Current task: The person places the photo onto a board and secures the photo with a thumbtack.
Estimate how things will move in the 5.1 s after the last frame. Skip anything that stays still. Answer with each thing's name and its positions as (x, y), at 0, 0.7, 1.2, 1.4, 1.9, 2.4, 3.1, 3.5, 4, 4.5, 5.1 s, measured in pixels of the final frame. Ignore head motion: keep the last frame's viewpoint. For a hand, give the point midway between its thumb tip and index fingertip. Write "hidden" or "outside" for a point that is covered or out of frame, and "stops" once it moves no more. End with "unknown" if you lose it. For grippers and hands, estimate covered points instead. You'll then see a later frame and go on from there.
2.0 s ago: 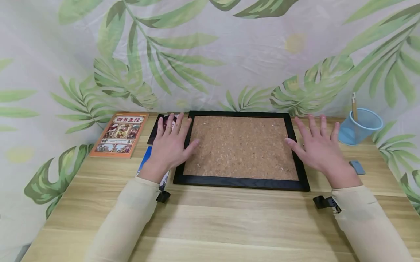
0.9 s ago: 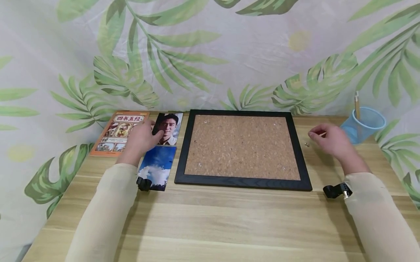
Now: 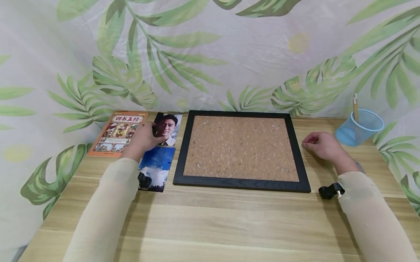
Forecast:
portrait photo of a man: (165, 130) (160, 127) (179, 134) (188, 137) (205, 140) (216, 145) stops
small metal thumbtack: (303, 145) (304, 146) (304, 146) (305, 144) (300, 139) (279, 138) (240, 133) (226, 127) (218, 126) stops
left hand: (153, 130) (145, 126) (164, 133) (172, 136) (189, 136) (201, 137) (204, 139) (204, 139) (204, 139) (204, 139) (183, 143)
right hand: (295, 143) (295, 144) (296, 144) (296, 143) (292, 138) (271, 137) (231, 132) (218, 128) (211, 126) stops

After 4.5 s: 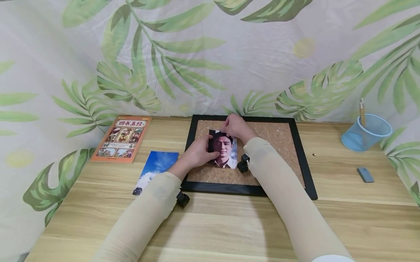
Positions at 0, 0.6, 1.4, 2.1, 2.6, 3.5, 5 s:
blue sky photo: (156, 170) (156, 170) (158, 174) (156, 174) (154, 173) (155, 171) (209, 159)
small metal thumbtack: (314, 155) (314, 155) (314, 155) (314, 155) (314, 154) (314, 154) (304, 150)
left hand: (208, 144) (187, 147) (148, 163) (145, 163) (140, 160) (140, 158) (186, 147)
right hand: (216, 130) (217, 131) (218, 130) (228, 133) (270, 141) (306, 151) (295, 147)

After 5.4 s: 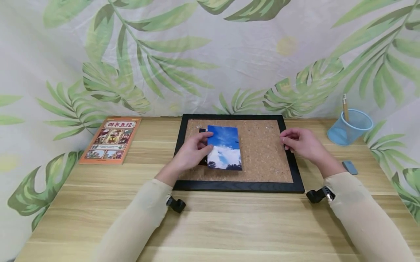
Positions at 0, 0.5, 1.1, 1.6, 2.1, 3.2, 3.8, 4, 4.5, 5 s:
blue sky photo: (224, 148) (248, 144) (257, 146) stops
small metal thumbtack: (281, 137) (270, 131) (257, 130) (253, 128) stops
left hand: (206, 139) (230, 135) (238, 136) (237, 135) (237, 135) (236, 135) (237, 136) (236, 136) (236, 139) (236, 142)
right hand: (272, 138) (262, 132) (248, 129) (244, 128) (244, 127) (248, 129) stops

